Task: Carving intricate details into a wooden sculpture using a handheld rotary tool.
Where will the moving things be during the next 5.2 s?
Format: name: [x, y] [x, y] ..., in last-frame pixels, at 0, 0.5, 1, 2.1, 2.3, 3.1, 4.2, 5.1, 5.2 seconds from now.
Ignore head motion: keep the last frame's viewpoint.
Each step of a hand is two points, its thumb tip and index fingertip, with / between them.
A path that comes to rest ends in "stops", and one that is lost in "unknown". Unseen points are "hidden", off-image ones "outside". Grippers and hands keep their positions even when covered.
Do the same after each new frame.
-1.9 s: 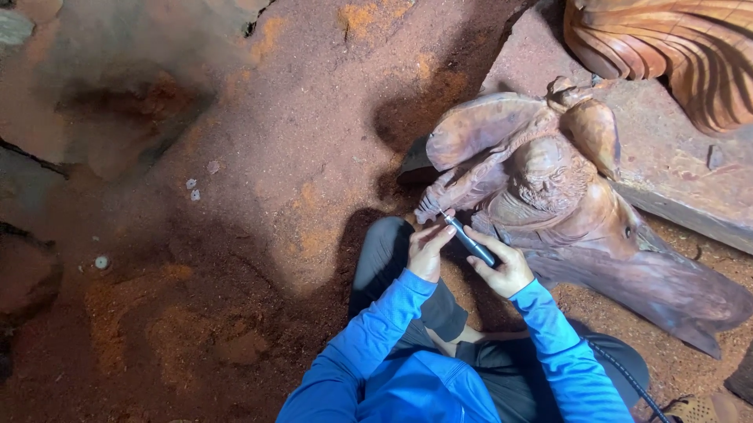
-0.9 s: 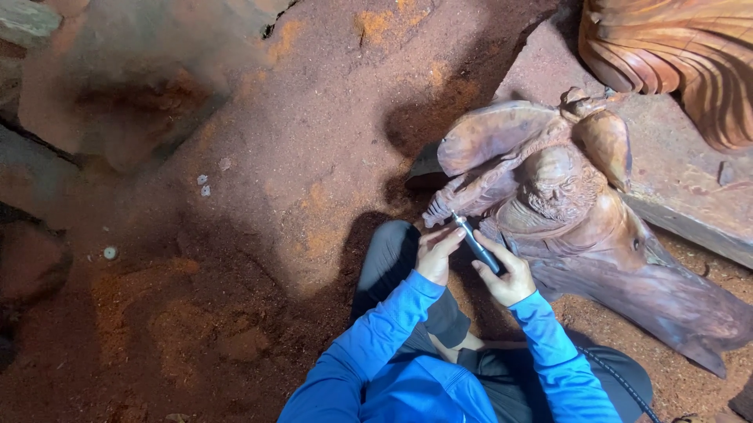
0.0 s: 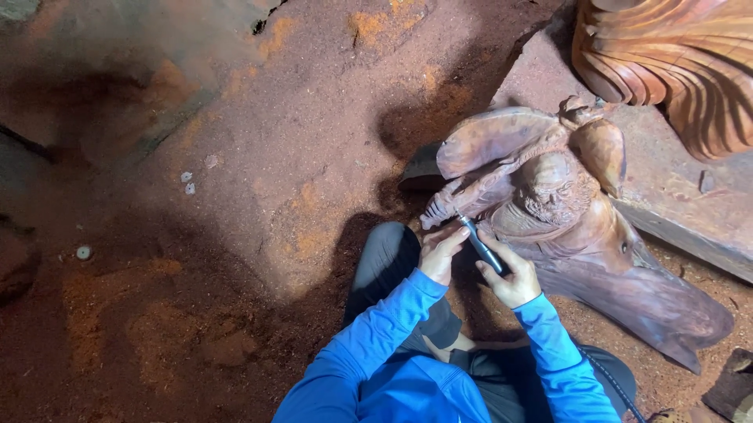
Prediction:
black corded rotary carving tool: [482, 246] [495, 240] [498, 237] [505, 233] [504, 232] [506, 230] [513, 236] [575, 312] [574, 303]
left hand: [472, 231]/[465, 223] [490, 225]/[482, 217] [493, 221]/[490, 220] [498, 216]/[497, 213] [499, 214]/[498, 210] [506, 211]/[508, 210] [514, 214]/[516, 208] [472, 328]/[471, 317] [500, 327]/[495, 312]
right hand: [477, 264]/[478, 235] [486, 257]/[491, 229] [489, 257]/[495, 225] [492, 249]/[499, 215] [492, 248]/[499, 214] [494, 249]/[503, 211] [500, 251]/[520, 222] [557, 330]/[574, 311] [553, 312]/[583, 291]

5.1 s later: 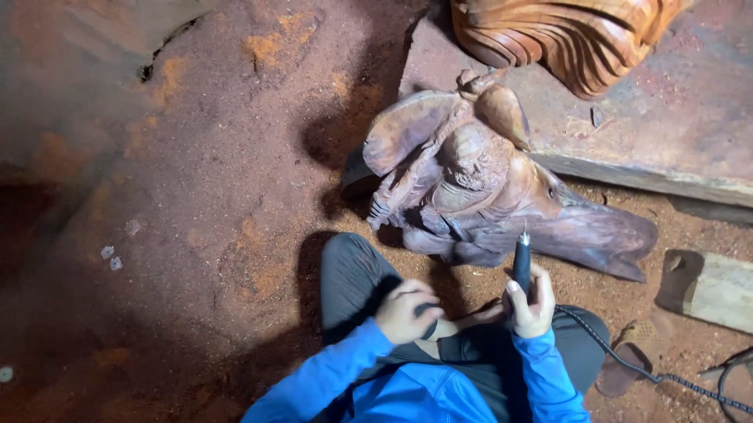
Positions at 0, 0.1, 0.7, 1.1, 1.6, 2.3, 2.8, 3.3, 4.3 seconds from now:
black corded rotary carving tool: [521, 266] [517, 258] [471, 218] [471, 213] [469, 207] [488, 207] [499, 276] [532, 225] [532, 204]
left hand: [439, 312]/[435, 303] [462, 303]/[453, 291] [459, 199]/[467, 206] [458, 193]/[461, 206] [458, 186]/[463, 197] [482, 195]/[487, 196] [494, 267]/[502, 264] [529, 218]/[532, 220] [528, 188]/[527, 189]
right hand: [512, 287]/[521, 265] [503, 273]/[520, 245] [461, 241]/[460, 205] [463, 230]/[464, 196] [462, 227]/[465, 193] [481, 229]/[489, 196] [485, 294]/[507, 261] [521, 248]/[539, 214] [526, 224]/[535, 185]

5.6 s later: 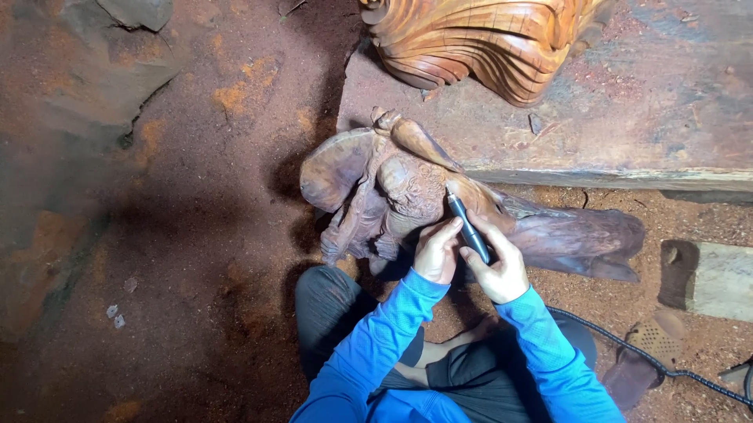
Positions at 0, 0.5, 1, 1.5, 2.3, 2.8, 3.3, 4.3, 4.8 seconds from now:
black corded rotary carving tool: [469, 229] [475, 220] [482, 218] [484, 216] [480, 212] [477, 212] [480, 215] [485, 216] [486, 217]
left hand: [464, 219]/[465, 219] [467, 211]/[471, 214] [474, 209]/[477, 213] [478, 206]/[483, 208] [471, 200]/[477, 204] [469, 201]/[477, 207] [473, 201]/[481, 207] [478, 200]/[486, 208] [481, 201]/[486, 207]
right hand: [464, 251]/[468, 214] [470, 243]/[471, 207] [475, 241]/[476, 203] [479, 237]/[479, 199] [472, 230]/[471, 192] [471, 233]/[470, 196] [469, 234]/[470, 197] [473, 232]/[473, 192] [475, 236]/[476, 197]

